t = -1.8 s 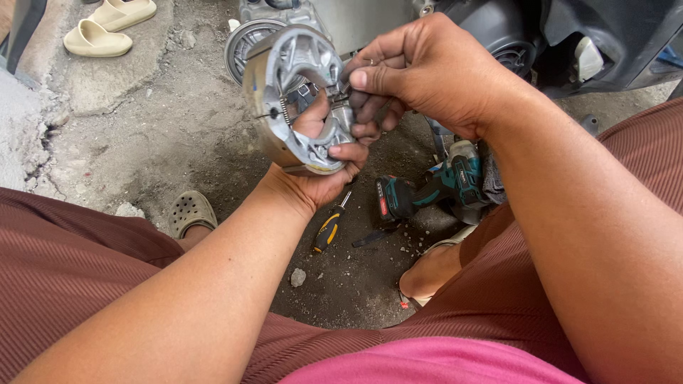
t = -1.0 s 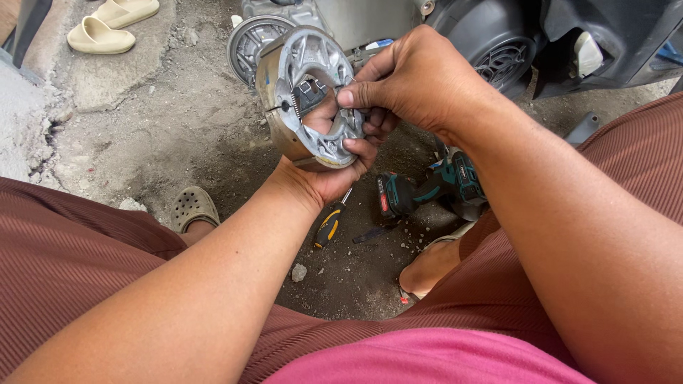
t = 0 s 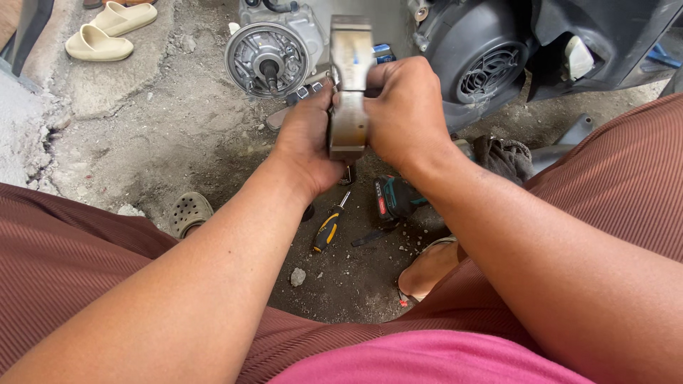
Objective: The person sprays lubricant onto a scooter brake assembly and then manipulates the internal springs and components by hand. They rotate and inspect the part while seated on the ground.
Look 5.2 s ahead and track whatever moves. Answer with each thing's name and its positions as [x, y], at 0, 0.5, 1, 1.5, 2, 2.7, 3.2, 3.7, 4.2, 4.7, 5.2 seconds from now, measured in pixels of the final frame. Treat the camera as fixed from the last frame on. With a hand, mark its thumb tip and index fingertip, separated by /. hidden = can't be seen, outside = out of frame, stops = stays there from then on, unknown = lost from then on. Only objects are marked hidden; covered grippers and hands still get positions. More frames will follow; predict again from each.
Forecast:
silver brake shoe assembly with springs: [350, 87] [380, 86] [401, 71] [396, 75] [394, 78] [392, 74] [387, 74] [391, 77] [388, 76] [387, 79] [391, 89]
left hand: [327, 84]/[353, 90] [330, 72]/[356, 70] [341, 38]/[369, 34] [336, 34]/[356, 37] [343, 36]/[357, 40] [338, 36]/[353, 33] [330, 37]/[353, 36] [331, 37]/[352, 38] [326, 36]/[353, 38] [328, 43]/[356, 44] [344, 65]/[362, 57]
right hand: [347, 98]/[352, 91] [345, 92]/[352, 82] [357, 66]/[353, 63] [357, 71]/[353, 61] [359, 63]/[354, 61] [351, 65]/[341, 57] [355, 66]/[347, 56] [351, 61]/[351, 58] [347, 71]/[342, 66] [351, 72]/[345, 68] [359, 61]/[357, 71]

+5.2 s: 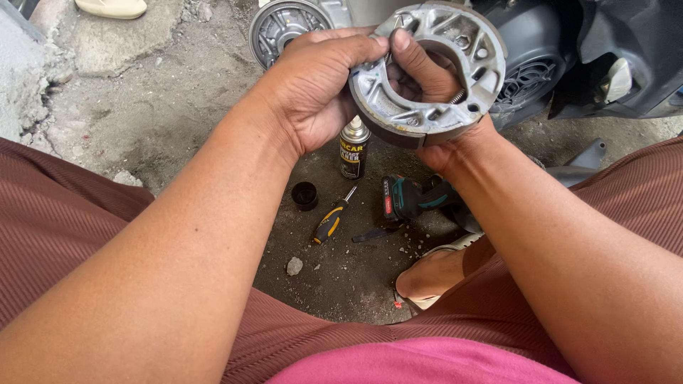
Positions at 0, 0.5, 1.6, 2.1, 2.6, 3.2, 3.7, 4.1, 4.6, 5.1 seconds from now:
silver brake shoe assembly with springs: [427, 73] [425, 72] [425, 80] [417, 81] [419, 72] [419, 67] [414, 68] [412, 66] [419, 64] [413, 66]
left hand: [382, 39]/[400, 35] [386, 54]/[394, 22] [394, 66]/[406, 55] [352, 55]/[380, 65] [351, 48]/[381, 55] [350, 36]/[378, 40] [341, 40]/[374, 47] [339, 34]/[369, 40] [343, 27]/[373, 31] [358, 27]/[378, 37]
right hand: [400, 36]/[392, 49] [400, 48]/[397, 48] [390, 67]/[390, 62] [376, 92]/[374, 83] [379, 84]/[376, 59] [380, 80]/[387, 56] [376, 77]/[388, 51] [375, 75]/[369, 71] [379, 67]/[372, 66] [378, 66]/[372, 67]

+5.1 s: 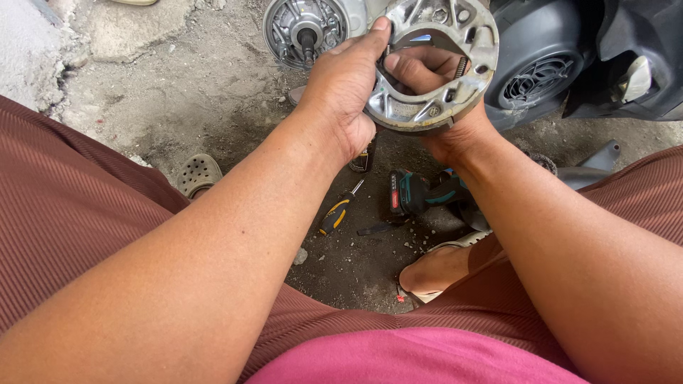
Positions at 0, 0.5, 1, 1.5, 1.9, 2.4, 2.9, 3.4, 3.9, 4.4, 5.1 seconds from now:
left hand: [377, 22]/[396, 33] [381, 24]/[396, 39] [382, 25]/[404, 36] [378, 19]/[398, 31] [373, 18]/[396, 28] [367, 21]/[393, 30] [384, 5]/[404, 25] [382, 15]/[398, 33] [381, 17]/[398, 33] [386, 26]/[398, 45] [388, 19]/[400, 45]
right hand: [395, 62]/[389, 62] [385, 64]/[387, 64] [394, 56]/[399, 61] [383, 56]/[392, 48] [384, 60]/[389, 47] [384, 61]/[386, 58] [391, 45]/[388, 47] [384, 53]/[384, 58] [388, 47]/[391, 56] [385, 51]/[388, 62] [387, 49]/[389, 53]

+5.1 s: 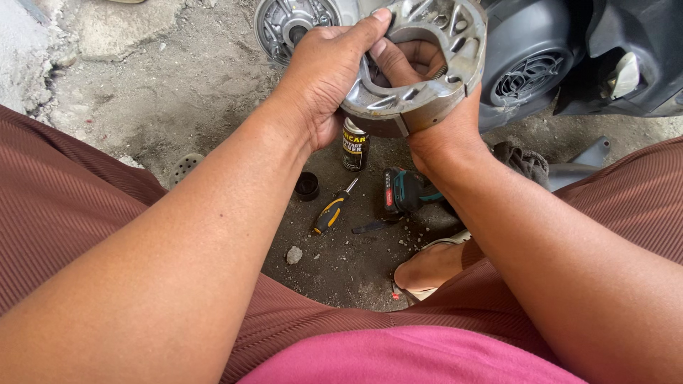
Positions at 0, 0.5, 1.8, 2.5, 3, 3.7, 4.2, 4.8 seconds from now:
silver brake shoe assembly with springs: [414, 62] [410, 71] [346, 49] [343, 57] [346, 52] [348, 57] [356, 63] [355, 67]
left hand: [379, 17]/[391, 42] [361, 43]/[376, 40] outside outside outside outside outside outside
right hand: [379, 47]/[381, 51] [380, 77]/[392, 38] [382, 31]/[396, 11] [395, 42]/[401, 25] [410, 36]/[406, 20] [402, 47]/[401, 38] [416, 54]/[408, 47] [411, 52]/[404, 57]

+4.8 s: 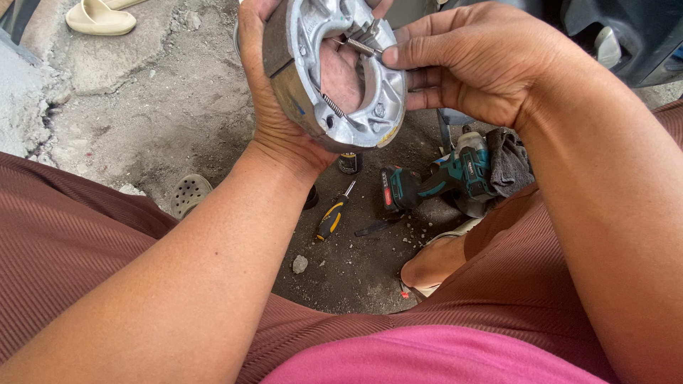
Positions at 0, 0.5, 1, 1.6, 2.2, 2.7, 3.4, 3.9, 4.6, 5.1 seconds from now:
silver brake shoe assembly with springs: [336, 70] [340, 100] [364, 119] [380, 132] [380, 131] [384, 134] [404, 132] [379, 102] [383, 86] [391, 70]
left hand: outside [281, 49]/[340, 27] [360, 85]/[359, 83] [374, 104]/[357, 95] [373, 102]/[377, 106] [377, 115]/[362, 90] [386, 75]/[390, 102] [336, 65]/[349, 72] [337, 56]/[353, 63] [336, 52]/[352, 52]
right hand: [391, 48]/[385, 53] [384, 85]/[378, 88] [395, 82]/[385, 86] [402, 61]/[385, 87] [401, 89]/[375, 81] [398, 83]/[375, 91] [394, 86]/[378, 83] [381, 65]/[391, 60] [352, 83]/[359, 83] [365, 56]/[362, 58]

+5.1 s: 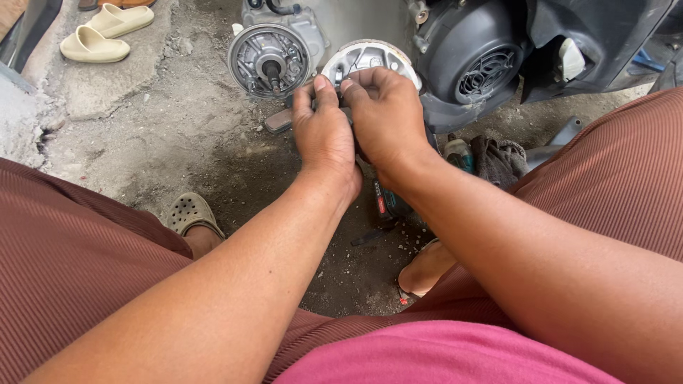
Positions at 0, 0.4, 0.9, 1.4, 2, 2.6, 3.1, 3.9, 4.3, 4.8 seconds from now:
silver brake shoe assembly with springs: [369, 94] [362, 91] [364, 92] [366, 94] [368, 96] [368, 103] [371, 105] [374, 105] [386, 90] [387, 88]
left hand: [319, 80]/[333, 78] [314, 80]/[330, 79] [319, 78]/[333, 80] [326, 79]/[334, 76] [327, 81]/[334, 79] [326, 87]/[337, 84] [329, 87]/[344, 88] [334, 88]/[343, 85] [350, 82]/[348, 74] [343, 75]/[360, 77]
right hand: [345, 83]/[343, 84] [352, 92]/[355, 82] [350, 94]/[351, 90] [345, 93]/[351, 89] [345, 95]/[352, 93] [345, 105]/[359, 100] [346, 102]/[352, 104] [352, 85]/[344, 97] [359, 77]/[355, 89] [358, 92]/[360, 100]

